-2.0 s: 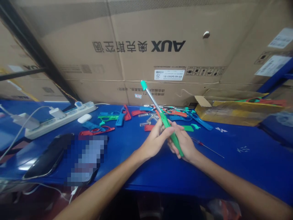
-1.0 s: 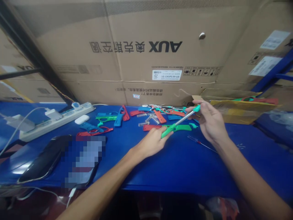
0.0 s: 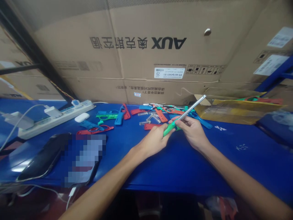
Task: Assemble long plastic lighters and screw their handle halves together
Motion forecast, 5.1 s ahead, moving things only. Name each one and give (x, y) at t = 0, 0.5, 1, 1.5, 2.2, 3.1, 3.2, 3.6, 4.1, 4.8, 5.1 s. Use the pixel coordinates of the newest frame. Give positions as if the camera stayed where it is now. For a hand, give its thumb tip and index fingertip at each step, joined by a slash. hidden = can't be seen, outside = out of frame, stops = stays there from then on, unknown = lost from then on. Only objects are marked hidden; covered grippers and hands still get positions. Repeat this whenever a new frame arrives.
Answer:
green long lighter: (172, 126) (170, 126) (184, 130) (150, 132) (152, 140) (151, 133) (153, 135) (158, 136) (158, 137) (155, 136) (151, 137)
left hand: (175, 130)/(176, 132) (182, 128)/(173, 138) (179, 133)/(194, 148) (158, 142)/(157, 147) (161, 152)/(166, 156) (161, 149)/(161, 157) (162, 149)/(162, 158) (166, 149)/(168, 157) (166, 150)/(167, 156) (162, 147)/(166, 152) (156, 145)/(163, 150)
right hand: (174, 120)/(171, 119) (173, 121)/(165, 124) (189, 109)/(179, 118) (164, 163)/(163, 176) (162, 175)/(160, 189) (249, 150)/(245, 149) (247, 148)/(243, 148) (238, 147)/(234, 146) (238, 147)/(237, 148) (256, 147)/(254, 143) (190, 162)/(185, 162)

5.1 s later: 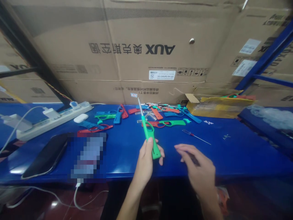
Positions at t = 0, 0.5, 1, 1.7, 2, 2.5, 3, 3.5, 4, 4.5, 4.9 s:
screwdriver with clear purple handle: (194, 136) (194, 136) (194, 136) (194, 136) (194, 136) (189, 142) (182, 146) (181, 146) (181, 145) (174, 147) (173, 146)
right hand: (182, 149)/(178, 150) (162, 155)/(155, 153) (162, 156)/(154, 151) (162, 157)/(164, 141) (190, 135)/(188, 129) (191, 144)/(198, 132) (180, 148)/(201, 139) (180, 148)/(200, 140) (180, 146)/(200, 137) (180, 152)/(188, 139) (182, 145)/(181, 131)

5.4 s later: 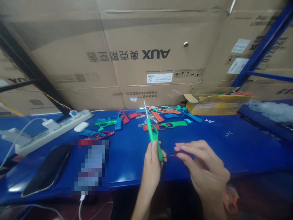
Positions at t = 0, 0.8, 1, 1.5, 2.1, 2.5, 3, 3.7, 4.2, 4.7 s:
screwdriver with clear purple handle: (177, 154) (181, 148) (180, 153) (179, 152) (178, 149) (177, 154) stops
left hand: (155, 140)/(161, 144) (155, 140)/(160, 143) (155, 140)/(160, 142) (155, 140)/(160, 143) (155, 140)/(161, 143) (156, 140)/(160, 146) (154, 138)/(156, 142) (155, 140)/(157, 147) (155, 140)/(158, 149) (157, 142)/(161, 152)
right hand: (179, 153)/(181, 145) (188, 151)/(185, 133) (188, 152)/(184, 142) (185, 157)/(176, 143) (181, 150)/(182, 134) (183, 156)/(179, 142) (183, 152)/(181, 138) (179, 156)/(178, 138) (178, 154)/(182, 146) (179, 157)/(179, 144)

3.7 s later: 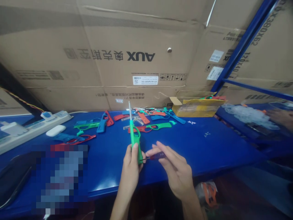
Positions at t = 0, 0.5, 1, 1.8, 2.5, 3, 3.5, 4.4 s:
left hand: (138, 143)/(140, 150) (137, 143)/(141, 153) (140, 145)/(144, 155) (139, 144)/(143, 152) (141, 145)/(145, 151) (139, 144)/(144, 153) stops
right hand: (158, 159)/(155, 141) (159, 157)/(161, 149) (159, 159)/(157, 147) (155, 157)/(154, 144) (156, 154)/(157, 140) (160, 156)/(154, 145) (158, 161)/(150, 147) (152, 159)/(152, 156)

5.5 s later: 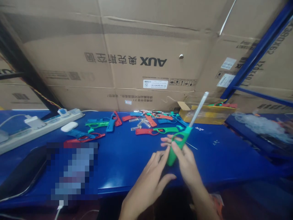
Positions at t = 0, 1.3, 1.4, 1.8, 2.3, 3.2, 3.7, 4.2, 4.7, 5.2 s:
green long lighter: (182, 139) (187, 121) (187, 121) (207, 104) (218, 103) stops
red handle half: (146, 132) (146, 132) (146, 132) (146, 132) (146, 132) (146, 132) (157, 127) (151, 127) stops
green handle half: (168, 130) (168, 130) (168, 130) (168, 130) (168, 130) (167, 124) (178, 115) (177, 112) (185, 107) (185, 119)
orange-red handle half: (151, 121) (151, 121) (151, 121) (151, 121) (151, 121) (151, 121) (151, 121) (151, 121) (148, 118) (145, 116)
left hand: (174, 176)/(171, 148) (162, 169)/(172, 154) (163, 168)/(172, 154) (165, 166)/(168, 149) (163, 162)/(169, 152) (142, 119)/(145, 120) (161, 136)/(157, 129) (155, 133)/(152, 127) (163, 130)/(159, 124) (153, 124)/(149, 123)
right hand: (173, 143)/(168, 136) (185, 123)/(185, 120) (187, 124)/(185, 121) (206, 105)/(205, 106) (211, 96)/(211, 90) (167, 125)/(167, 126) (179, 114)/(176, 112) (174, 113)/(175, 114) (186, 107)/(184, 103) (181, 120)/(173, 112)

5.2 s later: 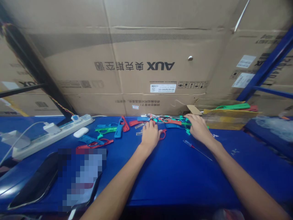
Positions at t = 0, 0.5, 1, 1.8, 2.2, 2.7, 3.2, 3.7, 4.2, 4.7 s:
red handle half: (160, 136) (155, 140) stops
orange-red handle half: (153, 121) (149, 118) (181, 134) (168, 154) stops
metal lighter barrel with teal collar: hidden hidden hidden hidden hidden hidden (178, 111) (162, 108) (162, 118) (157, 121)
left hand: (161, 130)/(156, 128) (149, 120)/(150, 115) (170, 130)/(168, 134) (145, 128)/(143, 120) (153, 122)/(154, 119) (179, 117)/(181, 117) (175, 111)/(175, 111) (161, 97)/(159, 100) (165, 117)/(164, 119) (162, 120)/(162, 122)
right hand: (191, 124)/(182, 116) (177, 126)/(173, 118) (174, 123)/(172, 129) (166, 151)/(166, 150) (167, 140)/(163, 138) (192, 114)/(193, 106) (189, 115)/(187, 110) (170, 128)/(166, 122) (173, 124)/(173, 128) (172, 127)/(171, 126)

